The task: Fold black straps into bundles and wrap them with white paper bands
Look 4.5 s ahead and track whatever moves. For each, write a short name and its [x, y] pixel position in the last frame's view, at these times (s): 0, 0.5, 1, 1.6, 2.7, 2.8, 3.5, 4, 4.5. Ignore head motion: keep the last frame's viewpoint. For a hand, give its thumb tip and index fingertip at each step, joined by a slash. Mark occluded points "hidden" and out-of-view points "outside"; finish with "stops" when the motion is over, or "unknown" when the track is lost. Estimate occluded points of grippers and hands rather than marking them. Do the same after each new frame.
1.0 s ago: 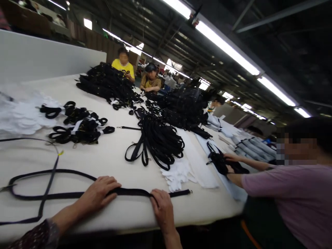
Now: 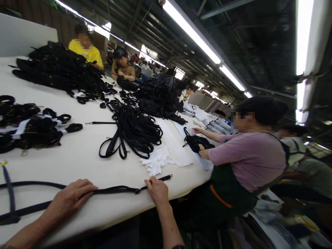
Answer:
black strap with metal clasps: [91, 192] [92, 198] [95, 202] [86, 197] [83, 192] [83, 192] [84, 191] [83, 190] [89, 188]
left hand: [95, 192]/[99, 189] [98, 196]/[100, 198] [100, 200]/[102, 202] [88, 198]/[95, 198] [59, 194]/[70, 191] [62, 195]/[73, 193] [74, 194]/[80, 194] [75, 194]/[79, 195] [74, 194]/[81, 191]
right hand: [149, 180]/[150, 184] [158, 184]/[157, 182] [163, 179]/[163, 177] [107, 184]/[96, 183] [99, 191]/[90, 188] [99, 191]/[88, 188] [94, 189]/[80, 183] [92, 190]/[83, 191] [102, 187]/[96, 189]

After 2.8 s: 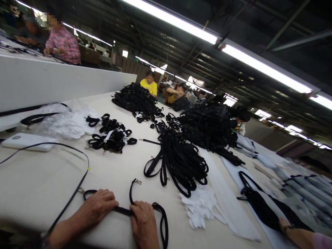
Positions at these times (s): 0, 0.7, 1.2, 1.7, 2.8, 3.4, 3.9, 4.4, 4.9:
black strap with metal clasps: [124, 210] [126, 209] [126, 208] [130, 208] [137, 213] [135, 213] [122, 214] [116, 205] [115, 201]
left hand: [111, 203]/[118, 205] [119, 207]/[122, 210] [120, 208]/[121, 210] [119, 207]/[124, 207] [128, 208]/[131, 206] [129, 206]/[132, 207] [124, 202]/[126, 204] [116, 197]/[119, 199] [108, 178]/[114, 175]
right hand: [136, 216]/[129, 207] [133, 212]/[126, 199] [132, 212]/[126, 209] [140, 213]/[135, 212] [165, 225]/[162, 218] [153, 225]/[145, 226] [135, 221]/[135, 219] [123, 211]/[126, 210] [128, 205]/[127, 205]

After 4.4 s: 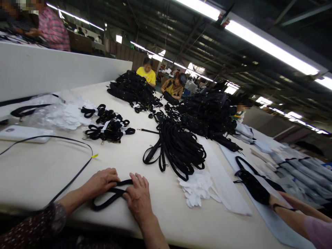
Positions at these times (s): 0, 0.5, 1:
black strap with metal clasps: [117, 190] [116, 186] [123, 187]
left hand: [116, 183]/[120, 184] [107, 165]/[114, 164] [121, 187]/[127, 182]
right hand: [124, 194]/[127, 194] [129, 190]/[128, 190] [129, 189]/[128, 187]

